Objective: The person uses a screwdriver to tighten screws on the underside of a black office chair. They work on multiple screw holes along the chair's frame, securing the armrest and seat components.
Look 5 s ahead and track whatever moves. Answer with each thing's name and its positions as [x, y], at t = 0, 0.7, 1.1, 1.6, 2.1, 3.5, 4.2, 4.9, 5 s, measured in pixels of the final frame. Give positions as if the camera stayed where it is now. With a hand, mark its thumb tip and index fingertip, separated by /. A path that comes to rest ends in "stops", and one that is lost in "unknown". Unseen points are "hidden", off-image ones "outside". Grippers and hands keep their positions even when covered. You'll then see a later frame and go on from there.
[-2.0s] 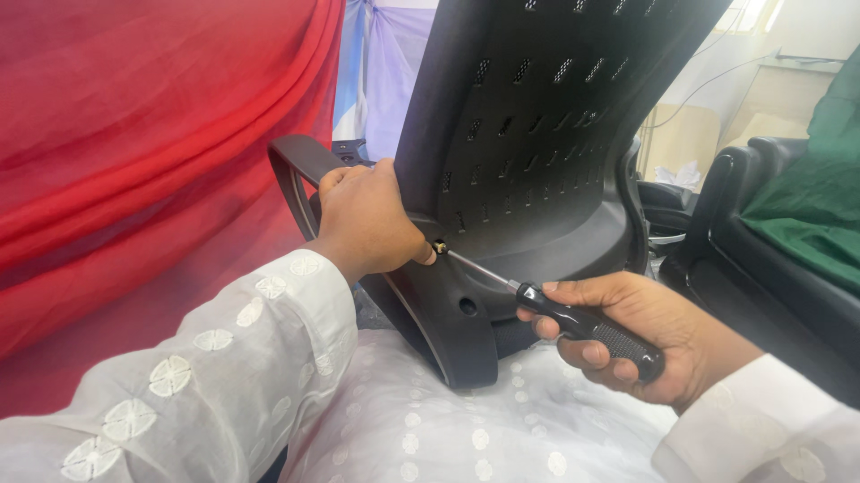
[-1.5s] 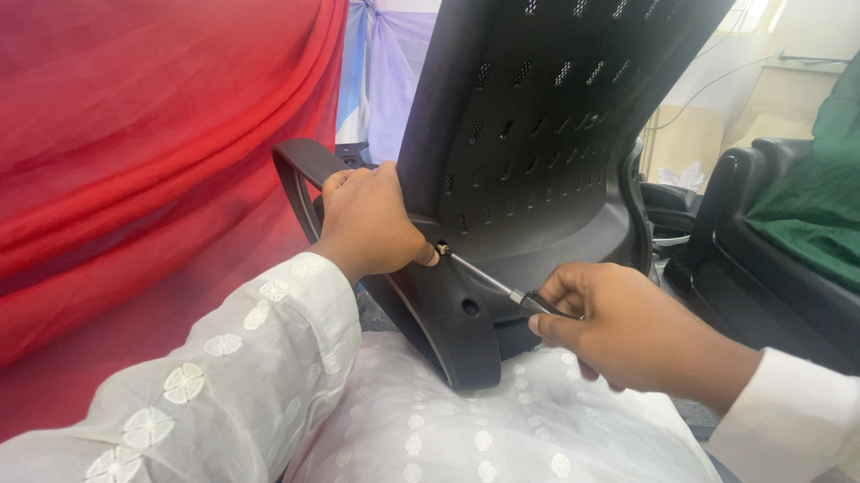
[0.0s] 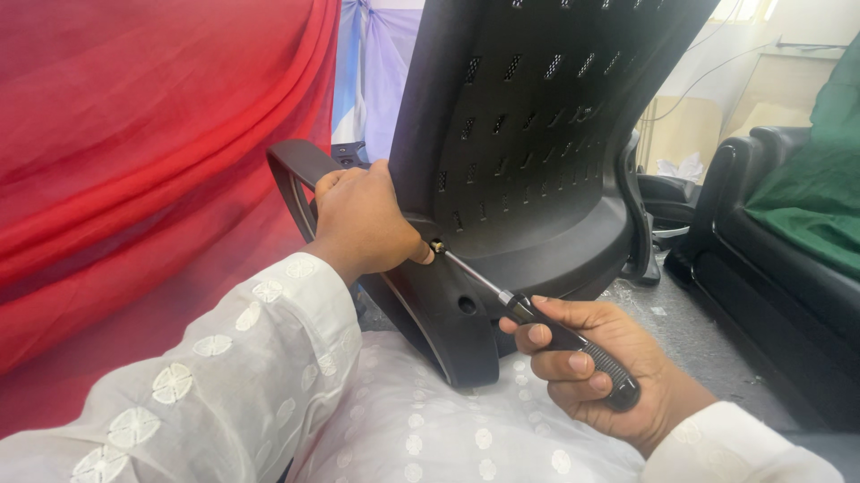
black-handled screwdriver: [544, 326] [547, 327] [548, 324] [541, 313] [541, 305] [551, 321] [549, 322] [533, 291] [531, 292]
right hand: [545, 301]/[518, 325] [544, 321]/[524, 303] [565, 303]/[517, 325] [557, 339]/[539, 297] [563, 316]/[543, 290] [564, 310]/[528, 334] [566, 315]/[535, 306] [559, 317]/[537, 284] [553, 320]/[532, 287]

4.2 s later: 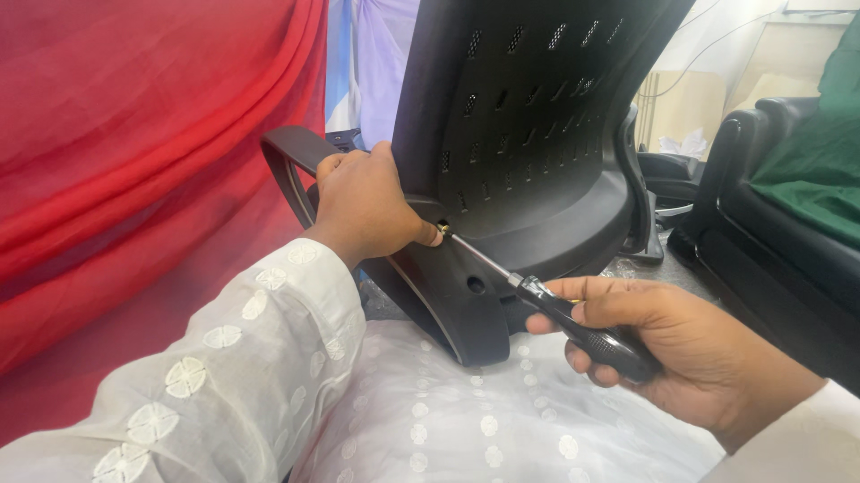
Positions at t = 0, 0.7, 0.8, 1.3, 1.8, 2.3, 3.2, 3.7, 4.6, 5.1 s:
black-handled screwdriver: [554, 306] [537, 275] [535, 276] [548, 261] [483, 219] [488, 220] [478, 221] stops
left hand: [436, 241]/[382, 176] [436, 244]/[386, 178] [438, 245]/[389, 179] [425, 252]/[388, 177] [430, 244]/[406, 177] stops
right hand: [572, 298]/[539, 290] [564, 301]/[541, 267] [558, 303]/[536, 271] [531, 296]/[533, 286] [442, 232]/[455, 241] [445, 229]/[456, 242] [443, 234]/[455, 244] [447, 232]/[456, 244] [443, 239]/[452, 232] [444, 228]/[454, 236]

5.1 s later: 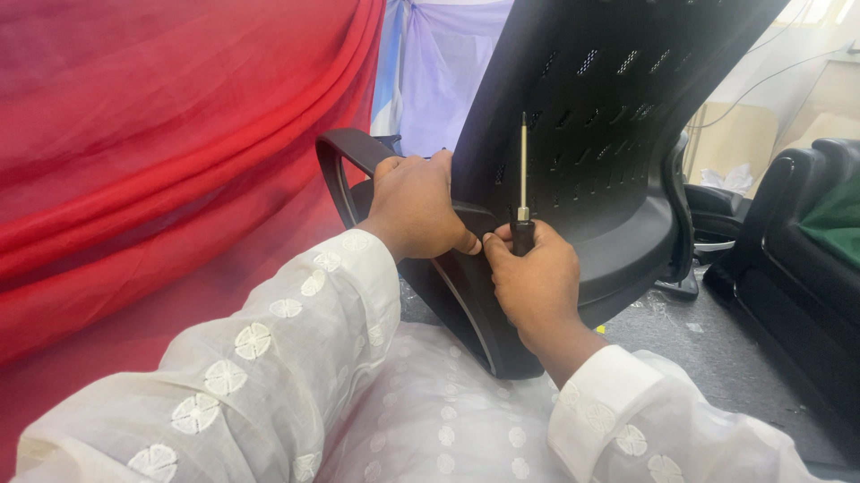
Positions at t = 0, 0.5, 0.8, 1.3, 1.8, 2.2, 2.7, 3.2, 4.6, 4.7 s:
black-handled screwdriver: [523, 231] [525, 233] [530, 239] [525, 240] [523, 237] [528, 240] [534, 245] [530, 244] [526, 253] [526, 256]
left hand: [476, 250]/[449, 186] [475, 251]/[455, 183] [476, 251]/[448, 186] [478, 251]/[451, 183] [477, 252]/[452, 183] [476, 251]/[453, 184] [476, 253]/[448, 187] [478, 254]/[449, 186] [476, 242]/[447, 170] [477, 241]/[443, 167]
right hand: [487, 237]/[496, 245] [486, 243]/[491, 248] [487, 241]/[493, 251] [486, 244]/[496, 243] [486, 247]/[495, 245] [488, 242]/[497, 254] [490, 241]/[499, 250] [486, 247]/[499, 245] [495, 265]/[500, 265] [494, 269]/[502, 270]

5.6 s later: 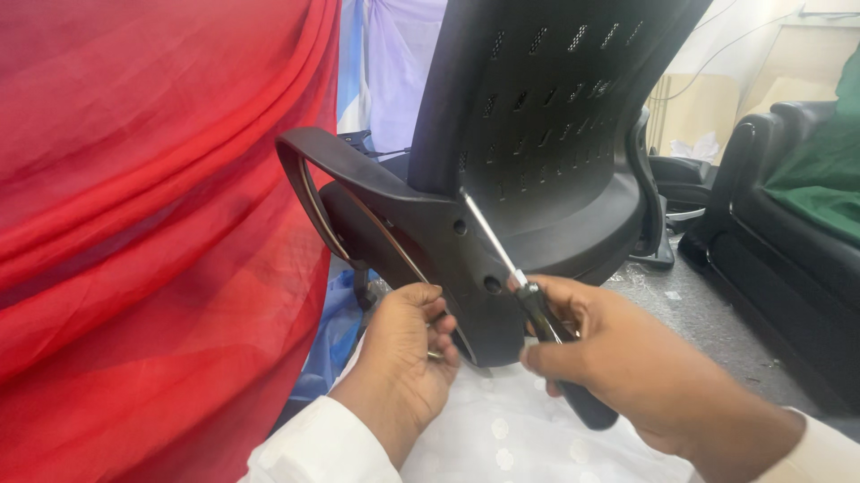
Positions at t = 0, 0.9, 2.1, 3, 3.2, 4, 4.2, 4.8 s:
black-handled screwdriver: [537, 311] [573, 356] [580, 364] [586, 350] [589, 347] [589, 338] [587, 346] [564, 343]
left hand: [436, 281]/[445, 297] [451, 230]/[436, 229] [462, 249]/[446, 238] [467, 260]/[460, 260] [468, 260]/[451, 252] [470, 262]/[459, 258] [450, 250]/[436, 253] [450, 254]/[445, 255]
right hand: [519, 359]/[505, 296] [595, 397]/[591, 364] [612, 361]/[583, 364] [608, 340]/[586, 335] [617, 335]/[586, 342] [624, 348]/[604, 323] [621, 346]/[593, 349] [588, 388]/[562, 320]

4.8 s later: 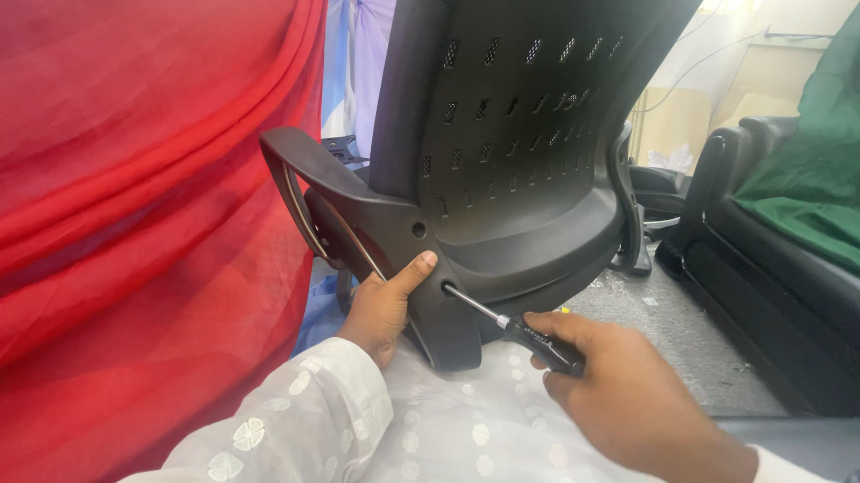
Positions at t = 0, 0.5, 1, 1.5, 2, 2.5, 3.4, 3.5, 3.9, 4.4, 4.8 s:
black-handled screwdriver: [535, 343] [534, 351] [532, 345] [524, 347] [531, 356] [530, 341] [531, 334] [515, 323] [530, 342] [522, 360] [528, 349]
left hand: [427, 257]/[424, 258] [424, 258]/[422, 255] [420, 254]/[416, 255] [421, 256]/[418, 254] [423, 256]/[414, 252] [423, 258]/[414, 253] [423, 254]/[405, 255] [423, 253]/[405, 256] [422, 257]/[416, 251] [424, 257]/[410, 256] [424, 257]/[418, 251]
right hand: [557, 387]/[534, 322] [558, 369]/[526, 332] [542, 346]/[526, 336] [555, 376]/[529, 330] [556, 351]/[526, 355] [560, 376]/[529, 318] [560, 354]/[517, 317] [560, 354]/[509, 320] [541, 371]/[531, 322] [525, 378]/[518, 380] [548, 374]/[535, 342]

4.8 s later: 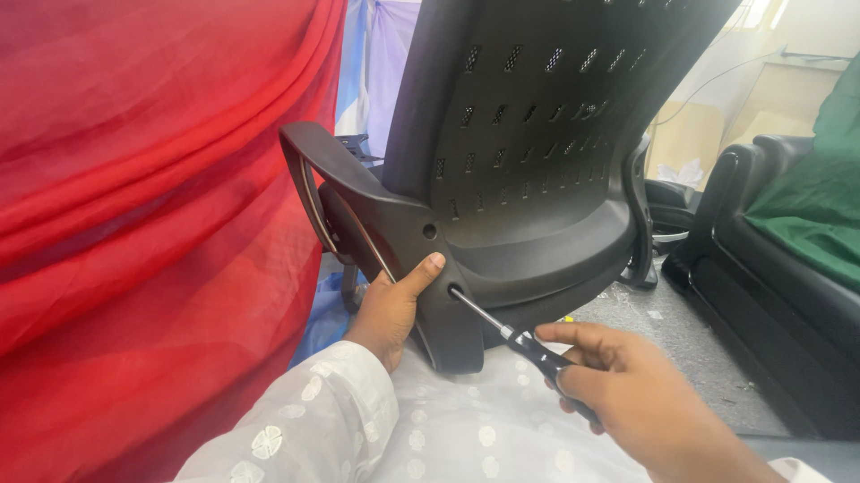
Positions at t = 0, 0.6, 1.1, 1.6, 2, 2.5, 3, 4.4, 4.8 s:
right hand: [558, 382]/[545, 348] [554, 386]/[551, 356] [571, 373]/[557, 343] [561, 388]/[551, 369] [550, 383]/[551, 358] [552, 367]/[509, 377] [562, 387]/[554, 346] [584, 363]/[560, 352] [563, 402]/[562, 364]

